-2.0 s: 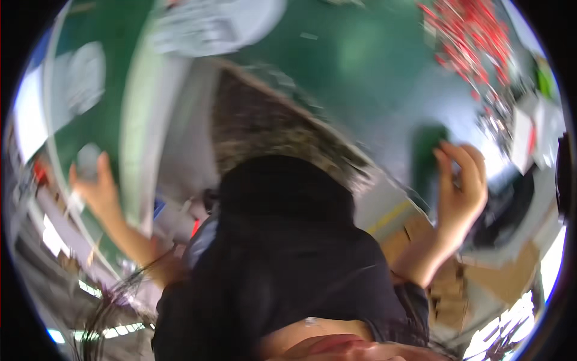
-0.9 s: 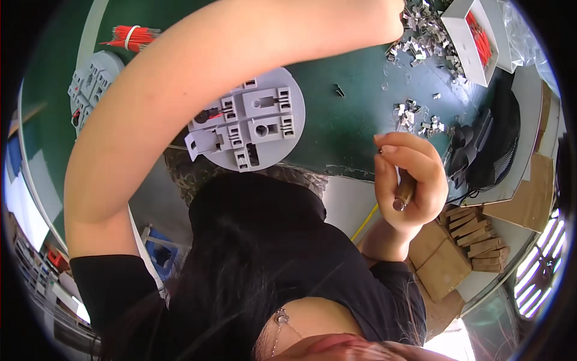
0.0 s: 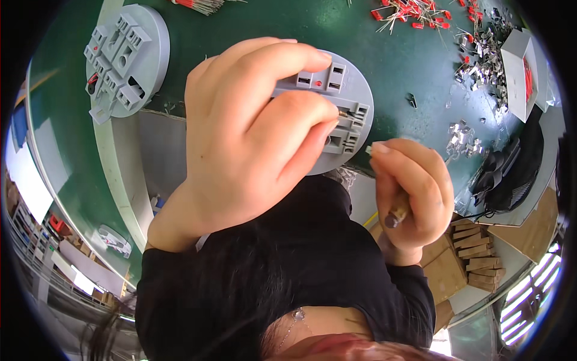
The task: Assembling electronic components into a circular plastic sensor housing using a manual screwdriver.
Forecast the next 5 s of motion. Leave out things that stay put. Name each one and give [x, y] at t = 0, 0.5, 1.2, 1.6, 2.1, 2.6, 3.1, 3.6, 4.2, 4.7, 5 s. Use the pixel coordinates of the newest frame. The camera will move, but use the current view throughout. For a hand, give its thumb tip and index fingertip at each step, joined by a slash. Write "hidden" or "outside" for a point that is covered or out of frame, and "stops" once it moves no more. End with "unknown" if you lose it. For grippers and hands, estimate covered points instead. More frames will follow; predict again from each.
wooden-handled screwdriver: [398, 209] [415, 202] [404, 173] [402, 177] [405, 171] [376, 163] [451, 177] [408, 172] [403, 161] [403, 162] [396, 163]
red component with wire leads: [344, 114] hidden hidden hidden hidden hidden [331, 112] [328, 111] [336, 111] stops
small metal clip: [370, 150] [381, 147] [372, 114] hidden hidden hidden [345, 109] [348, 110] [357, 109] stops
small metal clip: [411, 100] [411, 100] [411, 100] [411, 100] [411, 100] [411, 100] [411, 100] [395, 109] [372, 123] [373, 123] [364, 122]
left hand: [305, 110]/[316, 104] [301, 100]/[313, 99] [299, 103]/[311, 105] [298, 102]/[313, 103] [297, 102]/[307, 103] [296, 105]/[304, 103] [290, 111]/[293, 114] [290, 111]/[296, 112] [298, 111]/[304, 112] unknown
right hand: [369, 162]/[377, 144] [379, 150]/[400, 143] [381, 126]/[388, 110] [385, 128]/[391, 110] [386, 121]/[386, 104] [382, 131]/[377, 110] [423, 125]/[432, 94] [372, 130]/[380, 116] [360, 130]/[381, 134] [359, 133]/[379, 134] [355, 129]/[374, 131]

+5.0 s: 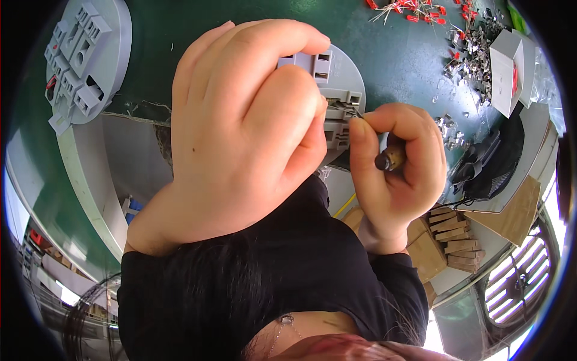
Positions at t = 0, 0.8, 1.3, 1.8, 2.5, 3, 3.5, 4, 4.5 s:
wooden-handled screwdriver: [390, 157] [384, 165] [395, 154] [359, 136] [368, 156] [402, 141] [378, 141] [369, 173] [433, 179]
red component with wire leads: [332, 103] [337, 104] [342, 102] hidden hidden hidden hidden hidden [343, 96]
left hand: [288, 102]/[298, 101] [288, 100]/[303, 101] [292, 100]/[302, 99] [283, 107]/[290, 104] [294, 105]/[297, 106] [281, 102]/[300, 102] [299, 98]/[305, 106] [309, 100]/[309, 105] [299, 122]/[313, 96]
right hand: [346, 121]/[369, 124] [352, 118]/[377, 124] [359, 130]/[375, 112] [376, 117]/[366, 98] [372, 133]/[366, 117] [382, 124]/[380, 109] [384, 125]/[363, 103] [386, 133]/[366, 114] [495, 285]/[449, 225]

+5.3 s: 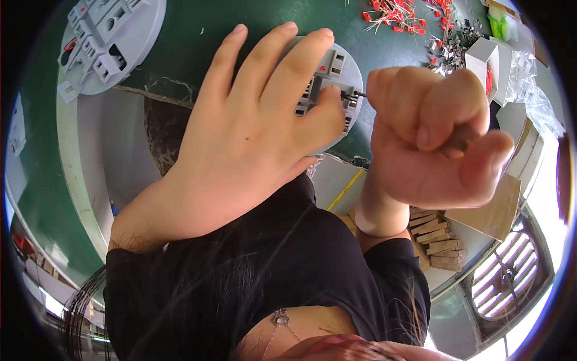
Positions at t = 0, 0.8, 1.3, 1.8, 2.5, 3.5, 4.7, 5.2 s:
round grey plastic housing: [311, 97] [110, 249] stops
round grey plastic housing: hidden hidden [356, 97] [340, 92] [340, 92] [332, 87] [341, 87] [341, 86]
wooden-handled screwdriver: [433, 128] [449, 189] [454, 198] [458, 159] [412, 93] [403, 67] [400, 134] [398, 131]
red component with wire leads: hidden hidden hidden hidden [360, 47] [352, 87] [367, 91] [366, 91]
right hand: [510, 149]/[426, 128] [487, 238]/[458, 217] [472, 237]/[448, 208] [444, 141]/[447, 131] [411, 85]/[407, 67] [396, 67]/[394, 55] [393, 108]/[391, 97] [396, 107]/[391, 92]

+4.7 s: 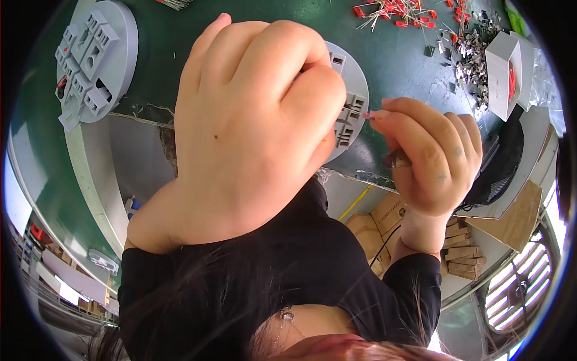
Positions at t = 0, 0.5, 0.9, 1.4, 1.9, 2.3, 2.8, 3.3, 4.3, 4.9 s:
round grey plastic housing: [314, 103] [311, 102] [315, 103] [316, 102] [311, 102] [323, 93] [321, 96] stops
wooden-handled screwdriver: [398, 159] [393, 155] [386, 149] [428, 150] [431, 162] [401, 148] [407, 154] [398, 158] [395, 157] [383, 144]
red component with wire leads: [348, 106] [347, 106] [347, 106] [346, 105] [338, 106] [348, 94] hidden hidden hidden hidden
small metal clip: [369, 116] [368, 110] [367, 107] [361, 104] [357, 103] [366, 92] [366, 95] [366, 96] [366, 97] hidden
small metal clip: hidden hidden hidden [401, 110] [380, 111] [363, 112] [377, 110] [371, 114] [373, 115] [369, 106]
left hand: [299, 100]/[311, 102] [288, 102]/[307, 105] [292, 100]/[306, 100] [303, 101]/[312, 102] [304, 96]/[310, 98] [310, 86]/[320, 85] [310, 93]/[322, 93] unknown
right hand: [392, 123]/[385, 112] [395, 122]/[384, 106] [386, 122]/[375, 100] [401, 127]/[393, 88] [398, 121]/[409, 103] [363, 122]/[377, 106] [365, 117]/[385, 118] [358, 115]/[381, 116] [358, 118]/[377, 120] [392, 122]/[385, 105]

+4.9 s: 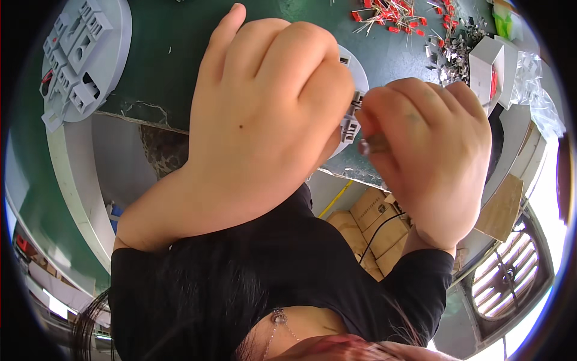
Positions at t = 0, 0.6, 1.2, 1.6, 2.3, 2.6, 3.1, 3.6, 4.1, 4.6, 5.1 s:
round grey plastic housing: [317, 103] [313, 103] [315, 102] [318, 104] [316, 107] [316, 107] [315, 110] [317, 116] [315, 114] [314, 115] [307, 106]
wooden-handled screwdriver: [373, 144] [382, 132] [388, 128] [354, 181] [406, 143] [413, 135] [376, 157] [379, 169] [361, 185] [407, 196] [430, 182]
left hand: [301, 106]/[323, 104] [307, 94]/[326, 95] [308, 97]/[329, 98] [311, 98]/[330, 100] [301, 96]/[321, 103] [299, 92]/[316, 100] [301, 107]/[316, 117] [308, 112]/[318, 121] [306, 104]/[322, 114] [300, 126]/[321, 113] [288, 158]/[329, 113]
right hand: [381, 123]/[377, 108] [383, 112]/[380, 104] [390, 119]/[376, 104] [379, 150]/[364, 105] [363, 117]/[372, 101] [368, 119]/[373, 102] [379, 127]/[369, 107] [370, 139]/[371, 121] [350, 147]/[364, 139] [461, 285]/[409, 232] [498, 263]/[439, 209]

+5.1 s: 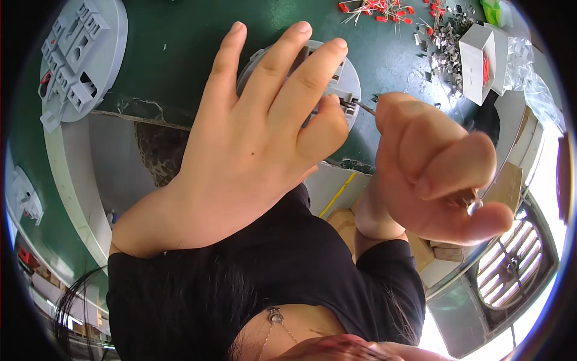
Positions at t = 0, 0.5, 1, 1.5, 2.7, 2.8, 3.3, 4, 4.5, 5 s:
round grey plastic housing: [301, 99] [284, 154] [76, 143] hidden hidden hidden hidden hidden hidden hidden
round grey plastic housing: [26, 194] [26, 194] [26, 194] [29, 211] [288, 77] [288, 77] [288, 77] [288, 77] [288, 77] [290, 87]
wooden-handled screwdriver: [428, 162] [476, 208] [444, 176] [462, 180] [415, 125] [416, 123] [399, 137] [404, 161] [377, 170] [405, 170]
red component with wire leads: hidden hidden hidden hidden hidden hidden hidden hidden [310, 82] [331, 83]
small metal clip: hidden hidden hidden hidden [396, 80] [397, 78] [376, 90] [385, 117] [348, 117] [376, 124]
left hand: [285, 152]/[323, 102] [303, 304]/[366, 63] [27, 257]/[86, 29] [37, 204]/[24, 215] outside outside outside outside [290, 85]/[301, 73] [297, 77]/[317, 67]
right hand: [505, 240]/[440, 188] [506, 286]/[483, 275] [495, 225]/[464, 211] [494, 244]/[463, 196] [385, 79]/[406, 72] [389, 77]/[410, 71] [375, 91]/[390, 79] [374, 109]/[400, 107] [343, 118]/[356, 107] [367, 131]/[386, 108]

